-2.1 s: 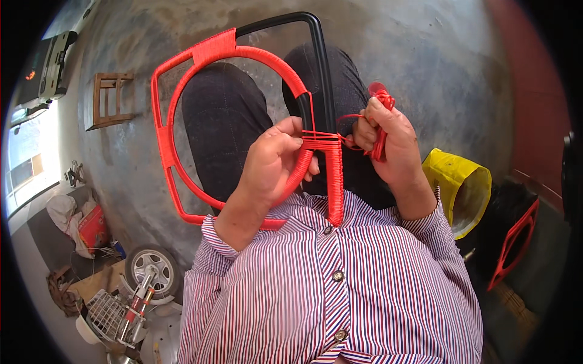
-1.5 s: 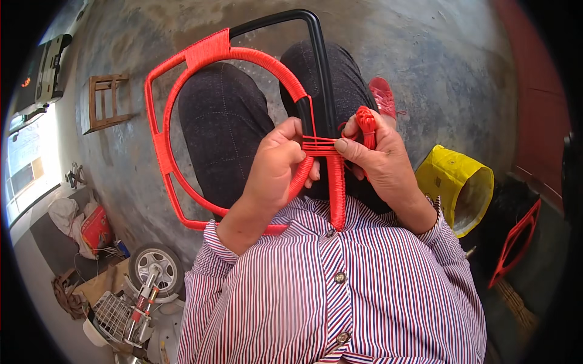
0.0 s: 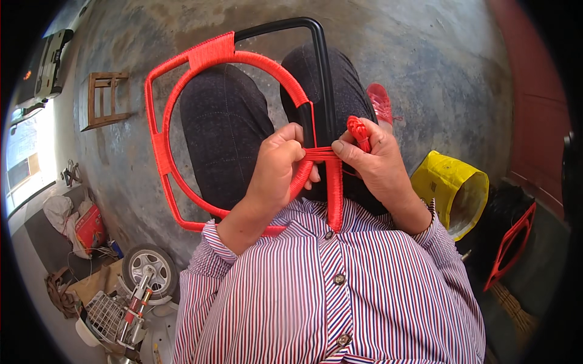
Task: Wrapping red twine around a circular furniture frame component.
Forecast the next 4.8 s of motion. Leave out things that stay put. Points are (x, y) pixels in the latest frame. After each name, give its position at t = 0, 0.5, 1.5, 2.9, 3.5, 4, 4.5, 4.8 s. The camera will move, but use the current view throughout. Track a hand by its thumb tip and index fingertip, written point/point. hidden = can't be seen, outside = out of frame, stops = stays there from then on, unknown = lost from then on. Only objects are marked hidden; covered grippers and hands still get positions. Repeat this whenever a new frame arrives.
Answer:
black frame with ring, partly wrapped in red twine: (240, 131) (239, 134) (231, 145) (233, 142) stops
bundle of red twine: (360, 135) (358, 136) (350, 148) (281, 131) (430, 149) (381, 166) (527, 152) (361, 171)
left hand: (297, 150)/(312, 142) (299, 148)/(315, 136) (296, 143)/(307, 145) (299, 147)/(302, 125) (297, 145)/(305, 129) (306, 150)/(304, 144) (289, 129)/(302, 124) (298, 141)/(305, 128)
right hand: (335, 146)/(344, 145) (335, 148)/(345, 146) (336, 158)/(341, 157) (333, 141)/(333, 130) (427, 135)/(421, 122) (361, 159)/(370, 148) (543, 137)/(539, 125) (366, 180)/(354, 156)

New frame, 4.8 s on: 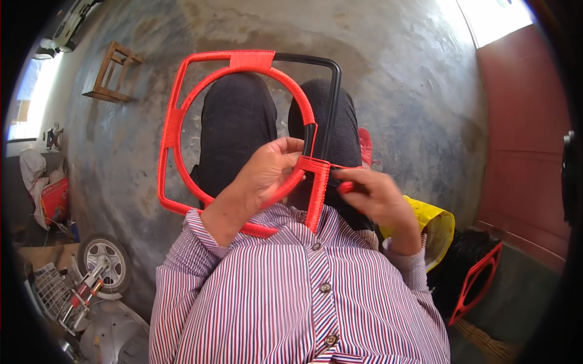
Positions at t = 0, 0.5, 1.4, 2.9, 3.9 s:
bundle of red twine: (347, 187) (338, 156) (388, 156) (371, 144) (297, 122)
left hand: (300, 153)/(306, 145) (307, 159)/(310, 158) (286, 133)/(293, 129) (297, 149)/(305, 146) (306, 156)/(318, 140)
right hand: (350, 195)/(343, 174) (324, 171)/(329, 148) (389, 155)/(385, 148) (367, 148)/(371, 146) (329, 156)/(328, 143)

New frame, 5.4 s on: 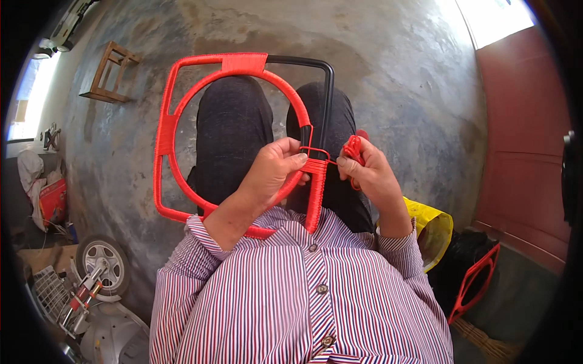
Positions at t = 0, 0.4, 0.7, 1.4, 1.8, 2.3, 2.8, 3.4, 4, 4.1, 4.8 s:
bundle of red twine: (353, 157) (369, 149) (482, 179) (388, 155) (297, 140) (368, 146) (417, 143) (376, 162) (374, 171) (373, 168) (309, 127)
left hand: (306, 153)/(310, 151) (305, 154)/(310, 152) (304, 146)/(312, 147) (308, 160)/(315, 153) (288, 142)/(292, 140) (289, 135)/(295, 134) (305, 147)/(316, 150) (306, 149)/(314, 148) (303, 146)/(304, 147) (303, 150)/(303, 151) (296, 145)/(298, 139)
right hand: (342, 160)/(346, 157) (362, 154)/(363, 150) (498, 167)/(493, 164) (329, 169)/(332, 155) (339, 144)/(346, 118) (367, 152)/(369, 148) (414, 136)/(406, 128) (364, 156)/(367, 166) (365, 168)/(368, 176) (363, 163)/(365, 171) (329, 129)/(333, 104)

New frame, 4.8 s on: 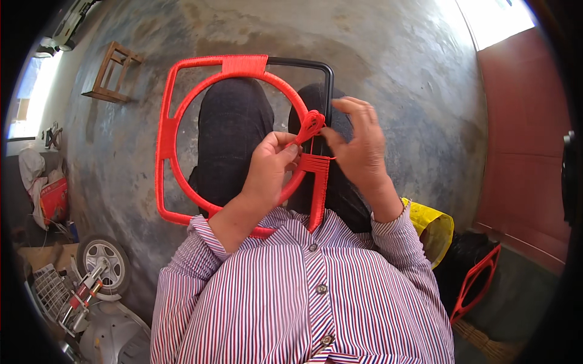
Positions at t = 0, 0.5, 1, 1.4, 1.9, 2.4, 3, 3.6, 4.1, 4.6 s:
bundle of red twine: (309, 128) (294, 133) (295, 133) (294, 132) (295, 132) (297, 132) (300, 130) (421, 175) (356, 158) (369, 159)
left hand: (296, 146)/(298, 140) (304, 155)/(312, 138) (299, 142)/(305, 140) (302, 142)/(309, 138) (303, 142)/(312, 135) (303, 144)/(314, 140) (303, 146)/(317, 143) (305, 147)/(312, 146) (310, 153)/(314, 147) (311, 155)/(311, 153)
right hand: (329, 130)/(332, 104) (331, 150)/(331, 139) (313, 179)/(323, 161) (349, 136)/(353, 132) (338, 145)/(348, 131) (337, 148)/(334, 145) (333, 164)/(332, 153) (446, 180)/(437, 173) (343, 157)/(340, 156) (358, 156)/(356, 149)

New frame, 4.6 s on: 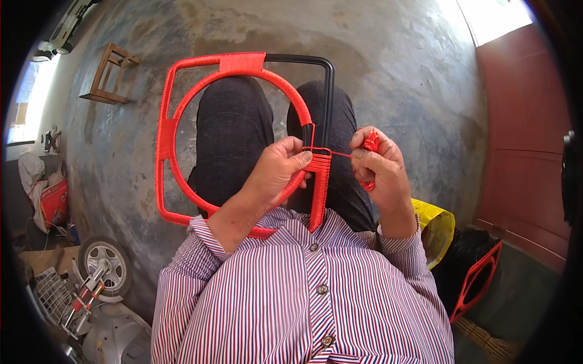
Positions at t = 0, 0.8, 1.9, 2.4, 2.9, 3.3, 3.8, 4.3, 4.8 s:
bundle of red twine: (370, 157) (439, 159) (300, 140) (435, 153) (342, 151) (363, 144) (365, 139) (362, 148) (390, 138)
left hand: (311, 153)/(311, 151) (298, 142)/(307, 141) (292, 138)/(295, 138) (288, 134)/(296, 125) (286, 130)/(312, 135) (289, 134)/(309, 140) (300, 151)/(303, 155) (301, 159)/(300, 166) (299, 144)/(301, 147)
right hand: (358, 154)/(357, 147) (450, 154)/(445, 132) (306, 151)/(305, 137) (440, 133)/(430, 129) (336, 160)/(331, 154) (372, 123)/(367, 139) (357, 131)/(358, 148) (354, 137)/(356, 153) (387, 123)/(377, 125)

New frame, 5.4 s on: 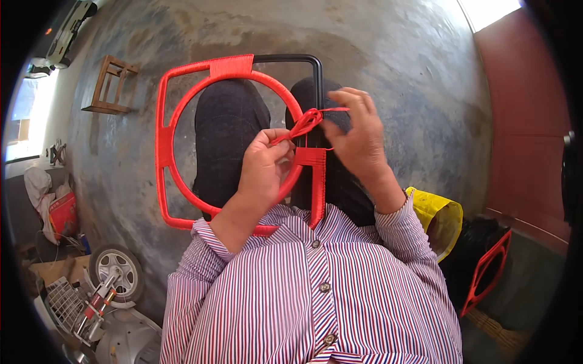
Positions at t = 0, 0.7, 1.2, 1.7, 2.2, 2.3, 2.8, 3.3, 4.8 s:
bundle of red twine: (301, 126) (338, 141) (414, 173) (365, 131) (471, 141) (494, 156) (336, 157) (296, 142) (355, 149)
left hand: (287, 142)/(289, 132) (301, 149)/(308, 142) (297, 145)/(305, 136) (304, 153)/(301, 148) (296, 143)/(301, 144) (294, 142)/(301, 143) (306, 156)/(311, 149) (289, 141)/(296, 144) (297, 139)/(309, 133)
right hand: (327, 125)/(329, 106) (350, 141)/(348, 141) (427, 154)/(414, 154) (346, 147)/(350, 139) (486, 127)/(477, 124) (507, 144)/(500, 139) (337, 164)/(335, 144) (336, 135)/(341, 101) (363, 130)/(370, 130)

